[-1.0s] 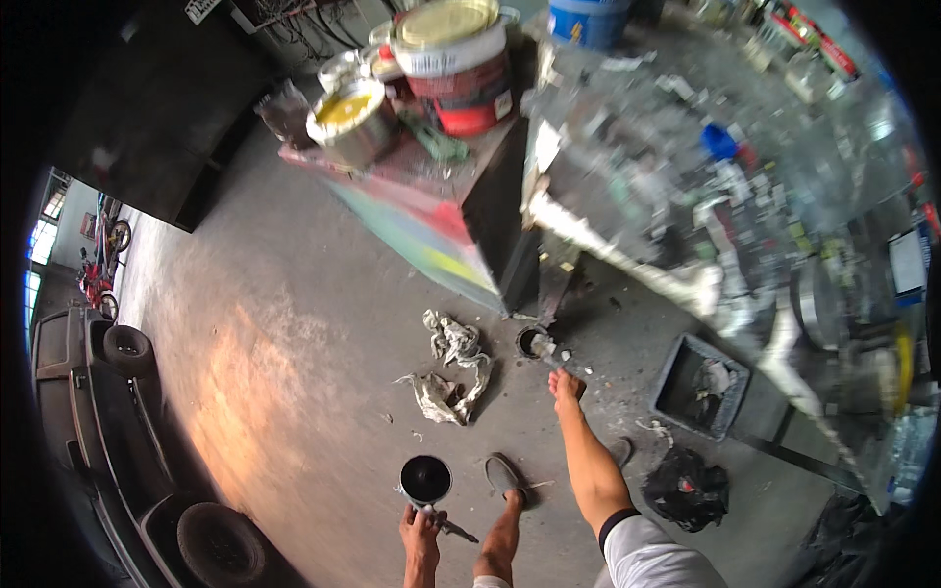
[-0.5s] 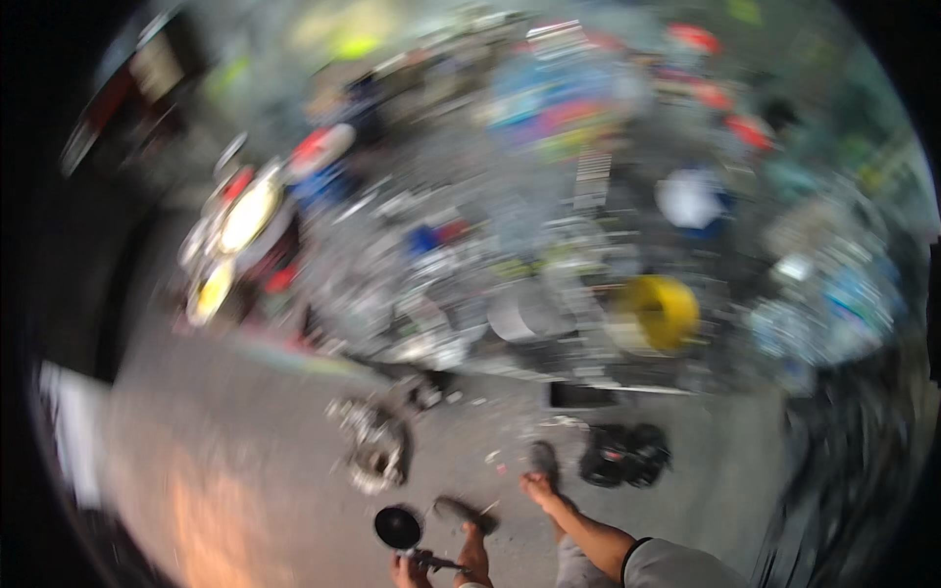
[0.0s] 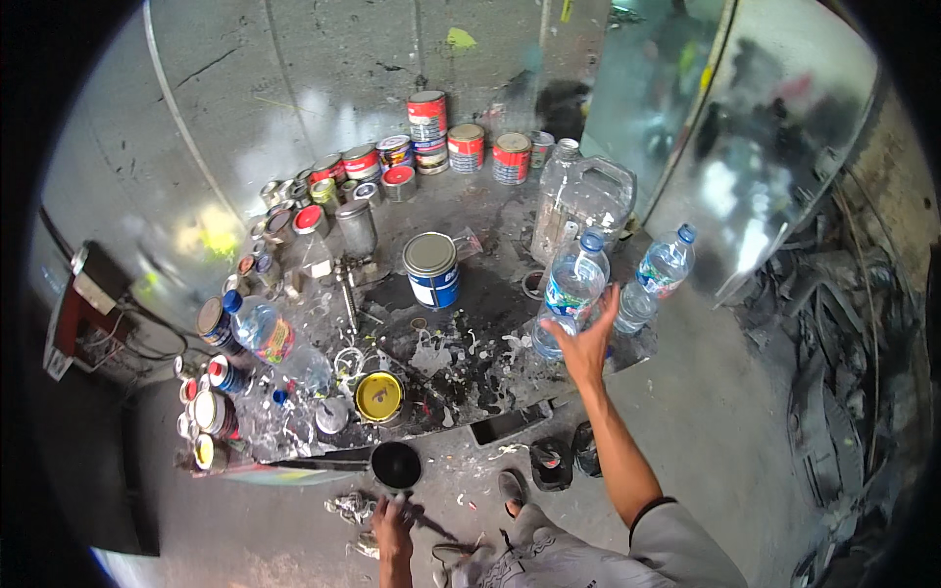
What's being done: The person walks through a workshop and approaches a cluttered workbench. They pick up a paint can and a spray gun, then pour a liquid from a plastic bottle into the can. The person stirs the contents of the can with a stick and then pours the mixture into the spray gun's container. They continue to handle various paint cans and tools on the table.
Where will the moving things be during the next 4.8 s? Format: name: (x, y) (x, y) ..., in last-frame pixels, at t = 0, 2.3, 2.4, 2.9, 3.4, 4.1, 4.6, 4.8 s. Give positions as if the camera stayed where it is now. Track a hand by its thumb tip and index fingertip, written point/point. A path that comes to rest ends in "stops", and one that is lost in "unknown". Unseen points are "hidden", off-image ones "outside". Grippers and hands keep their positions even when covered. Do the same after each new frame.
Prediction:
spray gun with metal cup: (396, 479) (522, 424) (519, 418) (479, 442) (448, 477) (378, 539) (372, 512) (375, 487)
clear plastic bottle with blue label: (572, 295) (619, 421) (615, 417) (617, 305) (599, 302) stops
left hand: (400, 498)/(401, 487) (510, 443)/(495, 430) (509, 440)/(496, 428) (476, 459)/(472, 447) (446, 496)/(441, 480) outside outside outside
right hand: (550, 322)/(611, 293) (659, 447)/(630, 381) (651, 447)/(629, 379) (596, 324)/(641, 289) (524, 473)/(531, 433) (401, 565)/(377, 551) (379, 538)/(377, 523) (378, 511)/(382, 500)

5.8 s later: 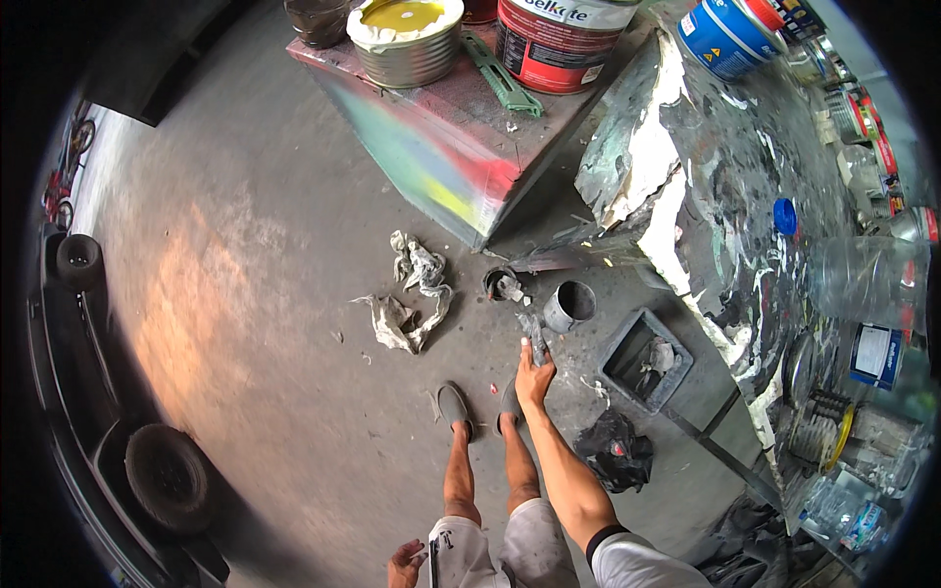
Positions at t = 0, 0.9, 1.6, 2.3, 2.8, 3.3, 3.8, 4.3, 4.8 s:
spray gun with metal cup: (553, 319) (544, 332) (545, 337) (545, 338) (546, 338) (536, 333) (529, 328) stops
left hand: (422, 553)/(419, 540) (423, 552)/(420, 537) (425, 552)/(423, 537) (425, 552)/(426, 537) (422, 546)/(418, 534) (460, 489)/(422, 482) (451, 483)/(436, 484) stops
right hand: (527, 339)/(527, 348) (521, 351)/(523, 357) (520, 357)/(524, 360) (522, 356)/(524, 363) (523, 358)/(527, 363) (515, 348)/(518, 352) (510, 342)/(515, 344) stops

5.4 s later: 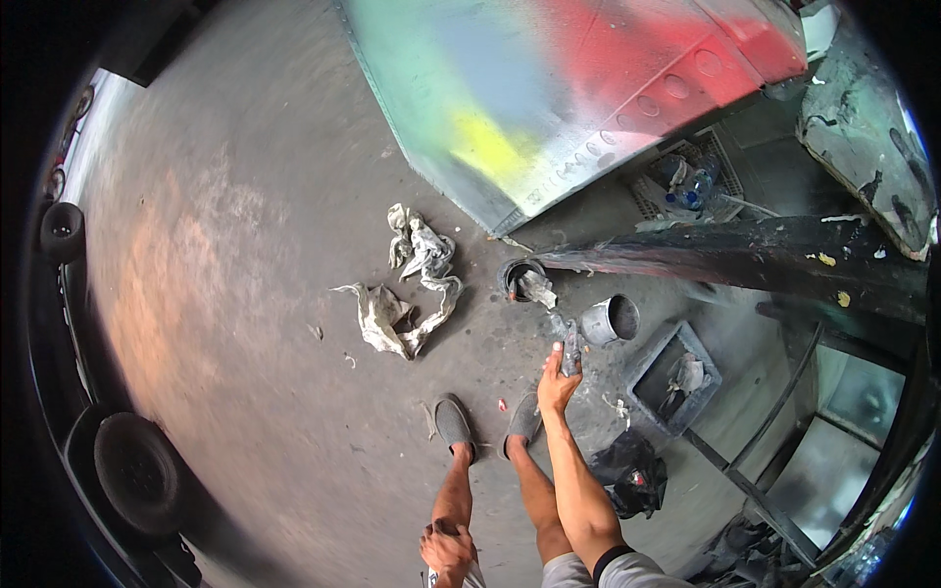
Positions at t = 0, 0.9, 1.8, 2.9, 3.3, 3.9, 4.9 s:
spray gun with metal cup: (590, 329) (586, 330) (579, 360) (552, 320) (552, 303) (587, 298) outside
left hand: (460, 528)/(440, 524) (461, 528)/(442, 524) (465, 528)/(449, 529) (470, 527)/(451, 530) (470, 524)/(453, 527) (465, 507)/(452, 514) (384, 554)/(362, 525)
right hand: (557, 343)/(556, 349) (550, 346)/(557, 345) (539, 377)/(548, 367) (533, 363)/(547, 342) (552, 342)/(556, 338) (606, 342)/(611, 333) outside

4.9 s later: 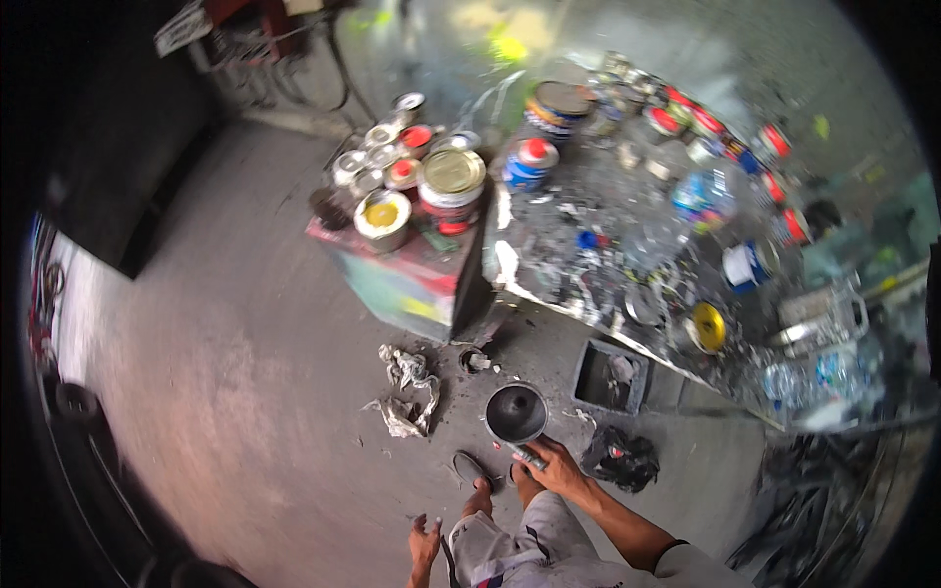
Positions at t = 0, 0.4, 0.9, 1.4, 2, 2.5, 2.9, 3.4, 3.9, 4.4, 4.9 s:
spray gun with metal cup: (518, 426) (627, 440) (726, 397) (737, 373) (734, 347) (711, 344) (685, 331) (661, 276) (653, 251) (638, 252) (650, 255)
blue and white paint can: (747, 265) (747, 265) (752, 266) (741, 304) (760, 361) (769, 363) stops
round metal can lid: hidden (796, 266) (803, 269) (785, 297) (785, 354) (771, 331) (741, 314) stops
left hand: (442, 520)/(425, 515) (582, 479)/(568, 438) (654, 425)/(643, 403) (641, 415)/(622, 390) (642, 393)/(609, 366) (599, 388)/(574, 365) (560, 371)/(546, 352) (534, 302)/(526, 303) (545, 250)/(531, 254) (543, 246)/(528, 229) (521, 242)/(498, 206)
right hand: (522, 462)/(518, 436) (572, 473)/(598, 443) (763, 288)/(785, 278) (761, 316)/(773, 276) (768, 376)/(775, 333) (787, 330)/(766, 315) (767, 345)/(744, 340) (769, 381)/(747, 372) (772, 388)/(751, 379) (756, 411)/(739, 404) (728, 417)/(728, 414)

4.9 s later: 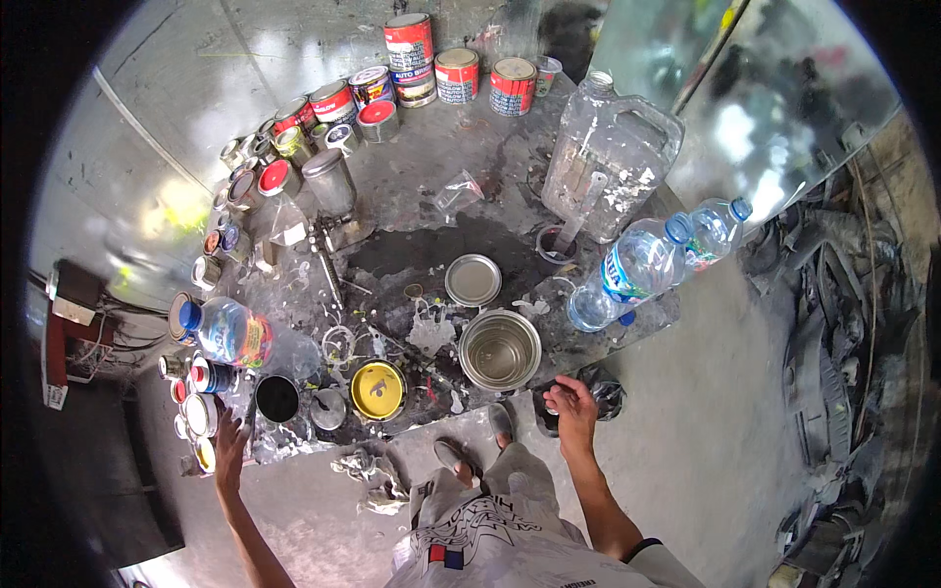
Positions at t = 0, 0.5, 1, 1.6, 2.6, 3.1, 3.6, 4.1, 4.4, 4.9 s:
blue and white Belkote paint can: hidden hidden hidden hidden hidden hidden (575, 451) (628, 433) (620, 472) (500, 516)
small blue can with red cap: hidden hidden (560, 409) (560, 409) (573, 430) (585, 428) (617, 428) (711, 467) (711, 536) outside
black plastic bag: (550, 412) (550, 412) (550, 412) (550, 412) (546, 430) (539, 430) (576, 459) (585, 367) (587, 378) (576, 394)
left hand: (245, 431)/(228, 408) (348, 538)/(337, 533) (406, 515)/(403, 509) (503, 492)/(502, 488) (541, 462)/(545, 459) (555, 453)/(556, 445) (577, 463)/(574, 439) (638, 459)/(621, 433) (633, 496)/(608, 472) (536, 526)/(483, 521)
right hand: (554, 388)/(557, 379) (571, 417)/(572, 417) (590, 507)/(592, 509) (551, 465)/(553, 463) (553, 449)/(565, 429) (560, 465)/(567, 442) (582, 475)/(590, 449) (647, 490)/(682, 451) (635, 540)/(682, 497) (547, 559)/(563, 511)

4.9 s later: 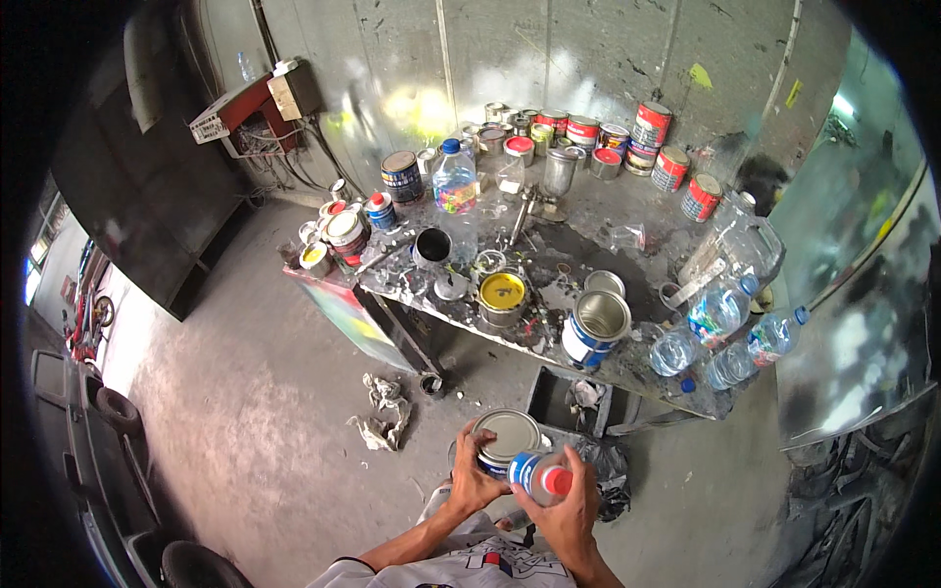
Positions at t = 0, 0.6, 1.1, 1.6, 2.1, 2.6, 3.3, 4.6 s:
blue and white Belkote paint can: (506, 444) (468, 394) (460, 305) (550, 240) (550, 222) (515, 201) (506, 173) (405, 310)
small blue can with red cap: (540, 476) (444, 396) (506, 377) (538, 415) (558, 408) (562, 373) (721, 316) (637, 242)
strip of clear tape: hidden hidden hidden (545, 339) (556, 326) (545, 285) (494, 290) hidden
left hand: (520, 478)/(490, 436) (462, 431)/(457, 381) (478, 347)/(443, 300) (563, 283)/(536, 232) (560, 255)/(532, 208) (530, 218)/(496, 179) (521, 195)/(477, 152) (404, 344)/(377, 295)
right hand: (516, 491)/(569, 447) (454, 451)/(476, 388) (472, 419)/(542, 380) (509, 451)/(556, 413) (538, 479)/(557, 384) (519, 433)/(573, 346) (746, 343)/(749, 297) (581, 228)/(612, 207)

